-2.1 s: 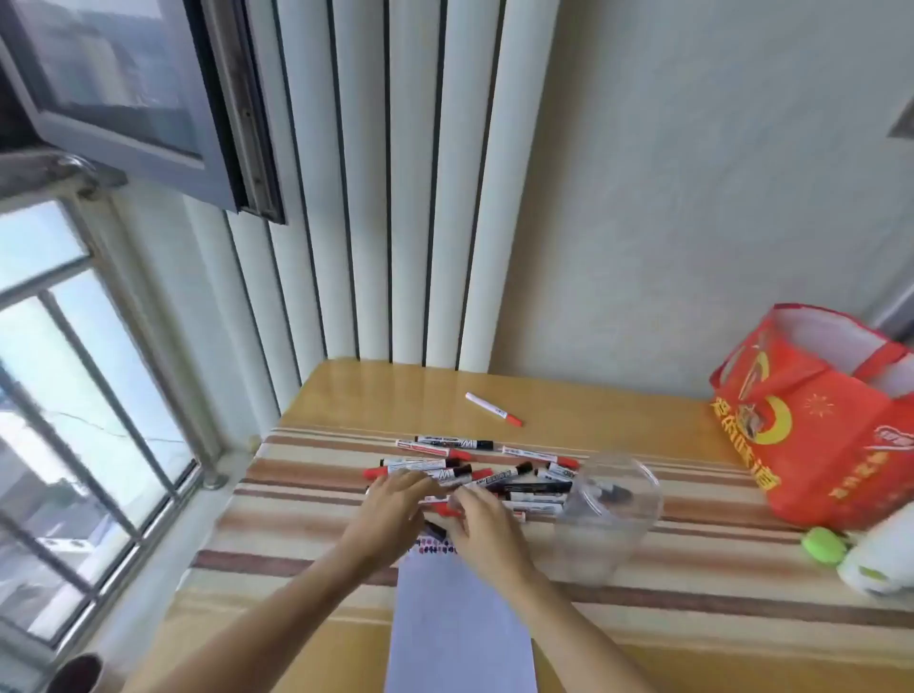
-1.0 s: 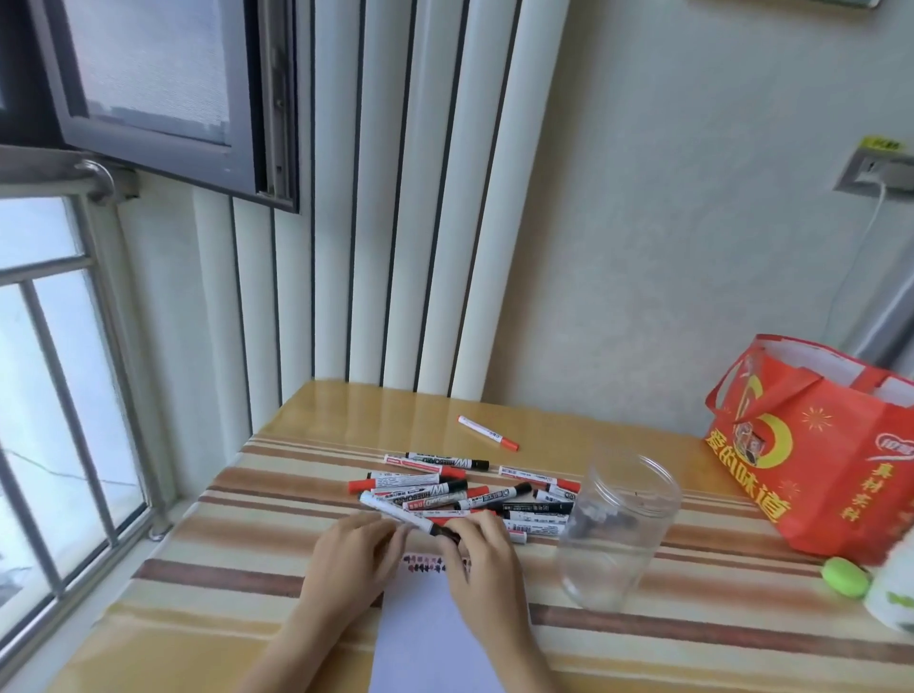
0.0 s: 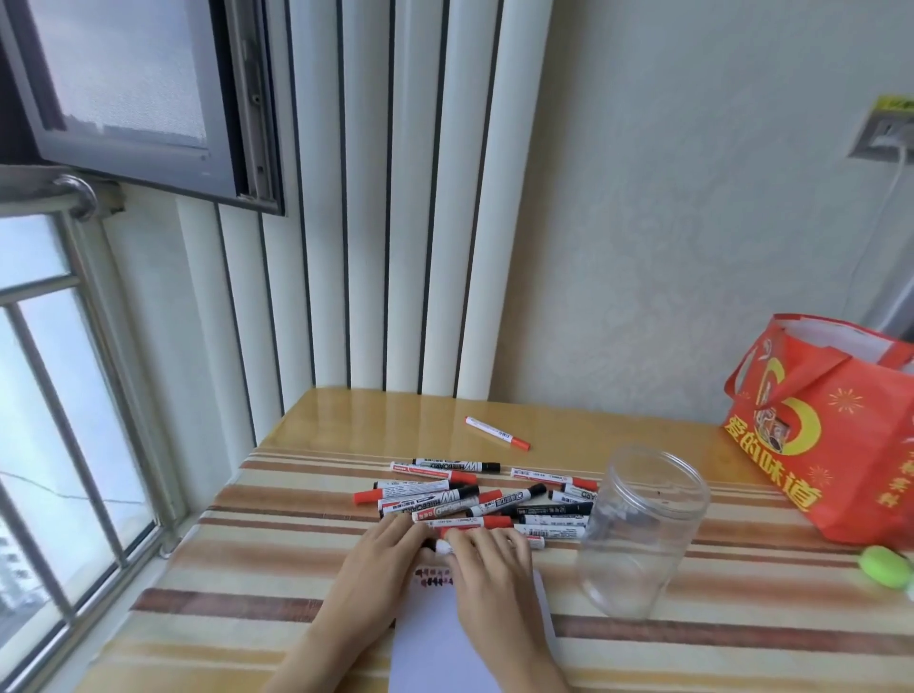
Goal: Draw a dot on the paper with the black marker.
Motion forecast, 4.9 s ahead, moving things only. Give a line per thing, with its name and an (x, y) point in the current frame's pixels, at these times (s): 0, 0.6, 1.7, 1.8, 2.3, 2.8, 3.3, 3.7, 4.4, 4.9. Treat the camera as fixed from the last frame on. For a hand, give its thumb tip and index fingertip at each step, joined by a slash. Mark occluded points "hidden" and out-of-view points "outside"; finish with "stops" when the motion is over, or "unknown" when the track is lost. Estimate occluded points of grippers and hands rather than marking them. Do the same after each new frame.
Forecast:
black whiteboard marker: (454, 547) hidden (458, 556) (463, 573) (480, 551) (472, 576) stops
black marker cap: (430, 544) hidden hidden hidden (399, 525) stops
left hand: (429, 546)/(433, 551) (420, 559)/(422, 570) (397, 549)/(409, 545) (405, 576)/(413, 556) (412, 619)/(412, 545) (415, 627)/(411, 546) (416, 626)/(413, 548) (416, 624)/(416, 545) (413, 626)/(423, 551) (414, 624)/(422, 551)
right hand: (454, 552)/(451, 545) (430, 565)/(442, 564) (497, 549)/(472, 516) (475, 560)/(466, 526) (448, 540)/(443, 537) (435, 573)/(447, 578) (441, 577)/(446, 580) stops

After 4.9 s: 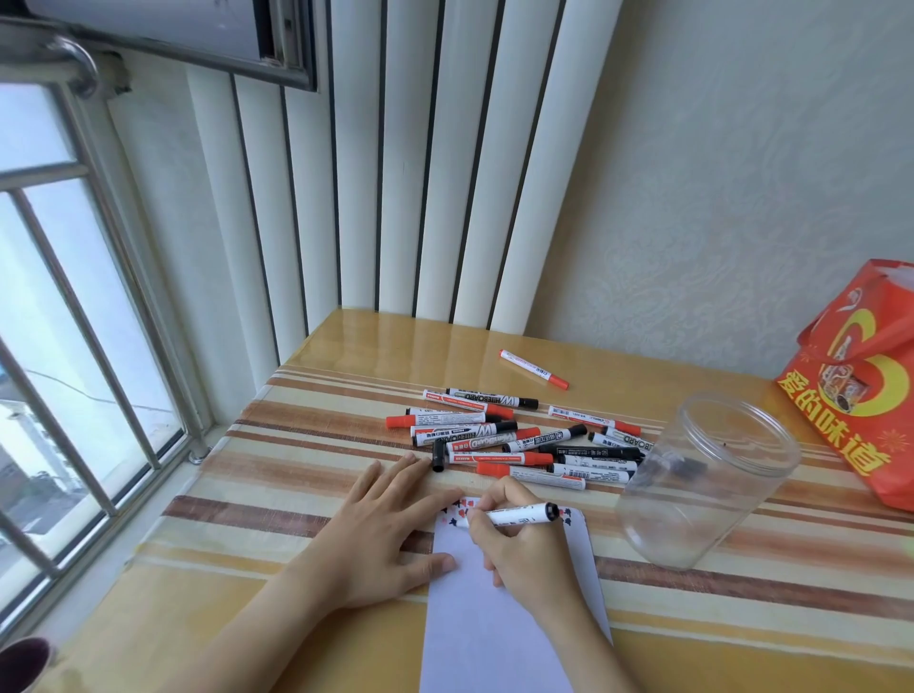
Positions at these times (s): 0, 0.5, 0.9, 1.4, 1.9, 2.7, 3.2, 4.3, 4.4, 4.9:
black whiteboard marker: (510, 516) (514, 513) (520, 511) (529, 505) (510, 515) (485, 501) (485, 508) (485, 516) (486, 514) (480, 506)
black marker cap: (437, 456) (437, 456) (440, 464) (438, 480) (440, 498) (430, 485) (439, 499) hidden hidden hidden
left hand: (452, 555)/(460, 483) (445, 516)/(456, 479) (416, 470)/(448, 455) (428, 493)/(438, 480) (441, 504)/(444, 496) (431, 489)/(443, 480) (440, 503)/(444, 505) (462, 514)/(476, 490) (456, 506)/(472, 494) (445, 492)/(442, 502)
right hand: (474, 513)/(481, 517) (478, 512)/(485, 519) (482, 506)/(490, 515) (493, 490)/(500, 501) (475, 509)/(481, 509) (490, 500)/(493, 500) (481, 515)/(483, 504) (468, 511)/(474, 513) (468, 514)/(476, 512) (454, 505)/(461, 510)

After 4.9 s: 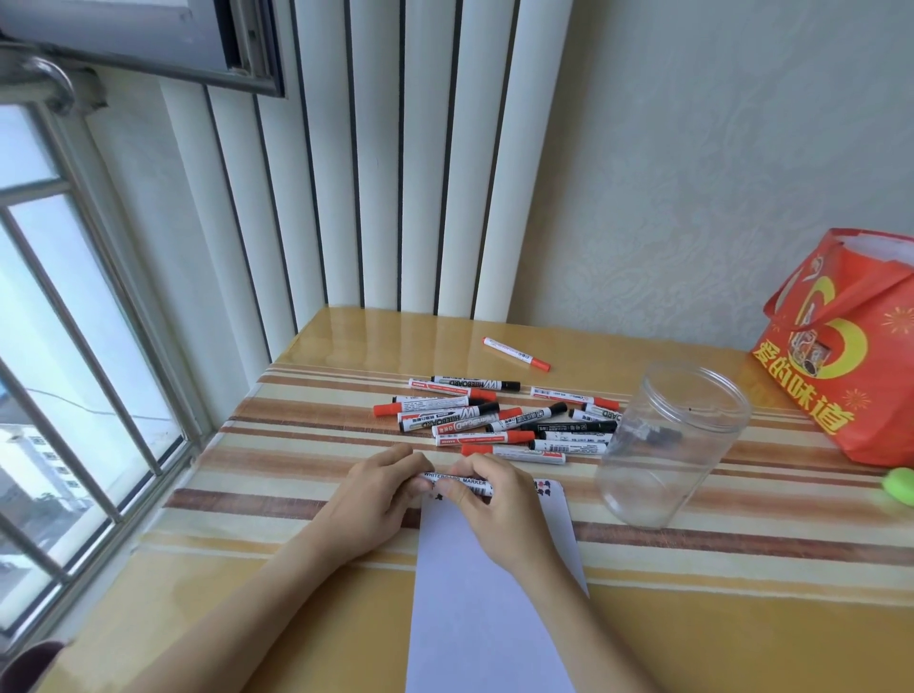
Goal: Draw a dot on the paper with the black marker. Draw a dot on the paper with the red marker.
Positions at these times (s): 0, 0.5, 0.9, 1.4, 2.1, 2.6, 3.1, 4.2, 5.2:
black whiteboard marker: (466, 483) (614, 371) (661, 401) (624, 479) (633, 458) stops
black marker cap: hidden (555, 400) (641, 441) (620, 505) (610, 491) stops
red whiteboard marker: (513, 453) (513, 453) (513, 453) (513, 453) (494, 455) (484, 485) (496, 475) (508, 480) (496, 487)
red marker cap: (476, 449) (476, 449) (476, 449) (476, 449) (467, 451) (453, 480) (419, 458) (417, 467) (416, 467)
left hand: (428, 469)/(427, 480) (436, 499)/(443, 452) (440, 506)/(450, 468) (440, 502)/(445, 469) (427, 467)/(432, 449) (449, 468)/(457, 476) (418, 459)/(423, 454) (447, 528)/(444, 455) (446, 524)/(441, 454)
right hand: (438, 481)/(444, 484) (646, 360)/(666, 332) (696, 370)/(691, 362) (649, 387)/(651, 385) (501, 469)/(489, 456) (465, 487)/(468, 483) (469, 468)/(492, 479) (476, 472)/(472, 468) (466, 490)/(468, 497)

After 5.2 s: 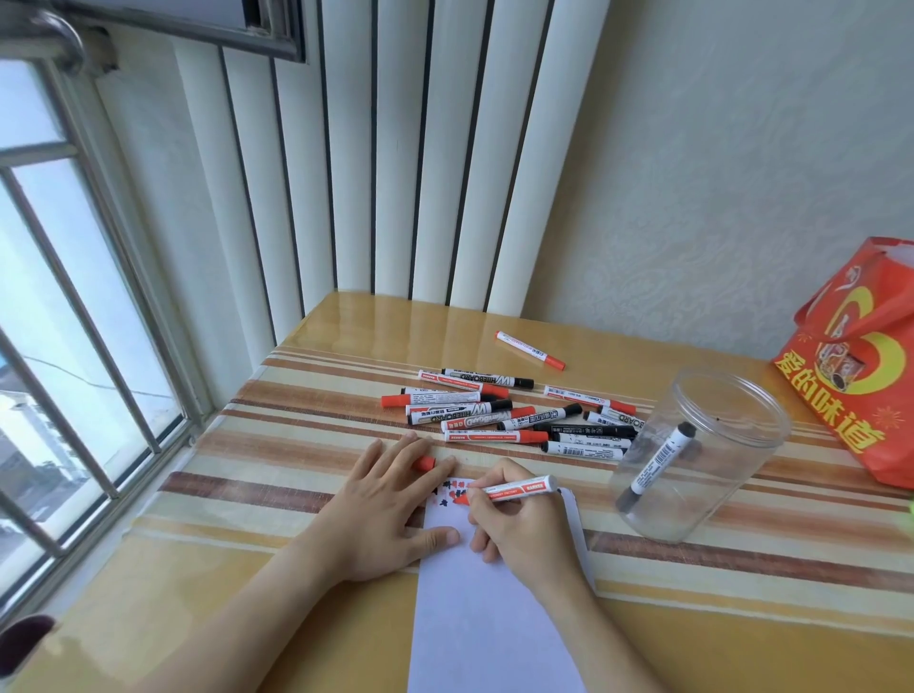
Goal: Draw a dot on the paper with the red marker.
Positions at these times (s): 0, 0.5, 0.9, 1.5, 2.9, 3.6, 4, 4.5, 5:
red whiteboard marker: (508, 490) (509, 488) (506, 488) (531, 482) (478, 493) (550, 412) (761, 361) (665, 487) (653, 471)
red marker cap: (424, 463) (424, 463) (423, 463) (416, 456) (436, 484) (504, 432) (720, 388) (648, 522) (648, 515)
red marker cap: (533, 437) (533, 437) (533, 437) (533, 437) (533, 437) (533, 437) (533, 437) (533, 437) (503, 453)
left hand: (453, 526)/(450, 452) (453, 527)/(451, 452) (454, 525)/(450, 454) (416, 475)/(450, 453) (432, 487)/(445, 483) (446, 488)/(460, 448) (454, 496)/(465, 475) (452, 493)/(462, 475) (450, 485)/(460, 473)
right hand: (476, 491)/(478, 499) (478, 492)/(480, 498) (476, 490)/(478, 497) (493, 474)/(496, 479) (472, 500)/(474, 490) (575, 393)/(588, 392) (821, 336)/(807, 322) (696, 380)/(698, 447) (533, 421)/(514, 416)

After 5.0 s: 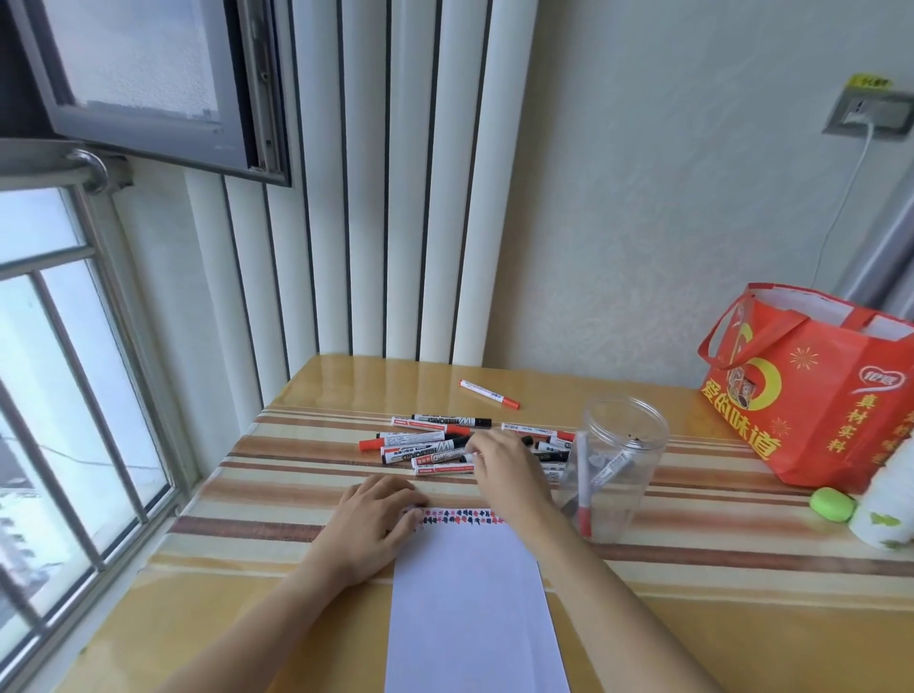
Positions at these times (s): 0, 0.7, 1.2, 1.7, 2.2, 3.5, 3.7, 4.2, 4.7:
red whiteboard marker: (458, 467) (454, 481) (447, 511) (438, 519) (435, 510) (481, 508) stops
red marker cap: (464, 480) (423, 504) (415, 504) (413, 509) (404, 501) (397, 493) stops
left hand: (417, 506)/(427, 499) (417, 506)/(421, 502) (405, 498)/(407, 500) (411, 500)/(407, 513) (398, 488)/(397, 500) (431, 542)/(431, 498) stops
right hand: (485, 449)/(470, 447) (440, 496)/(440, 493) (445, 512)/(445, 504) (414, 516)/(425, 517) (415, 503)/(438, 513) (453, 504)/(462, 514) stops

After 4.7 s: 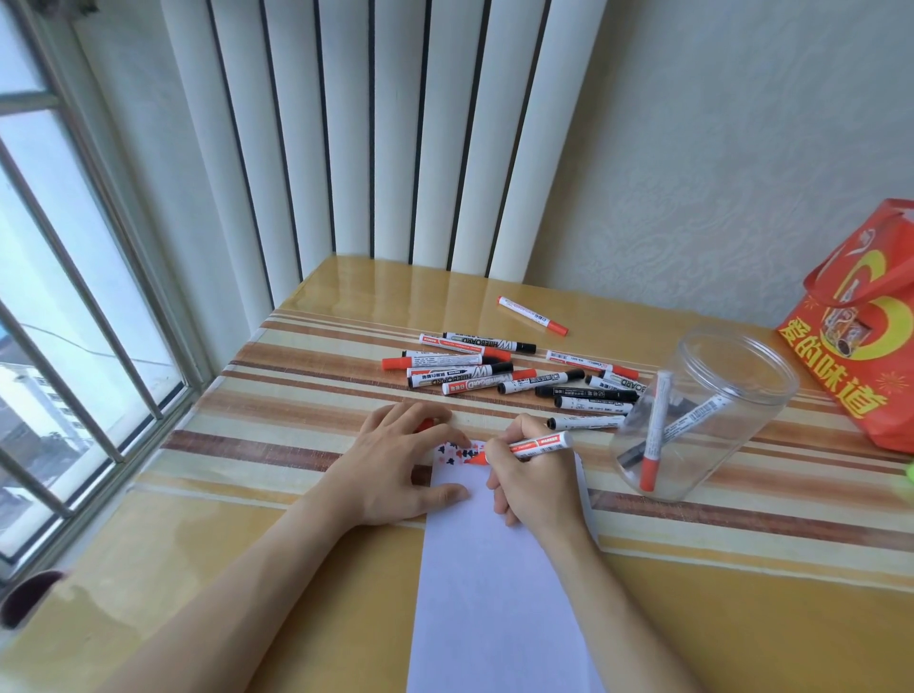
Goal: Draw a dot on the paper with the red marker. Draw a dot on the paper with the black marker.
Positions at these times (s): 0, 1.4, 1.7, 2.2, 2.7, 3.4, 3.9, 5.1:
red whiteboard marker: (521, 449) (528, 445) (500, 449) (486, 448) (483, 453) (619, 348) (675, 414) (681, 443)
red marker cap: (426, 424) (430, 423) (446, 440) (443, 433) (443, 445) (586, 355) (673, 447) (639, 466)
black whiteboard marker: (587, 423) (587, 423) (587, 423) (587, 423) (587, 423) (587, 423) (587, 423) (573, 410)
left hand: (466, 486)/(468, 439) (421, 430)/(437, 421) (444, 445)/(454, 435) (429, 434)/(447, 415) (432, 444)/(444, 442) (447, 432)/(454, 406) (446, 425)/(450, 435) (438, 444)/(454, 426)
right hand: (495, 447)/(502, 456) (497, 429)/(503, 440) (474, 441)/(477, 444) (490, 447)/(499, 449) (469, 459)/(483, 454) (662, 340)/(663, 330) (729, 339)/(718, 364) (567, 427)/(546, 404)

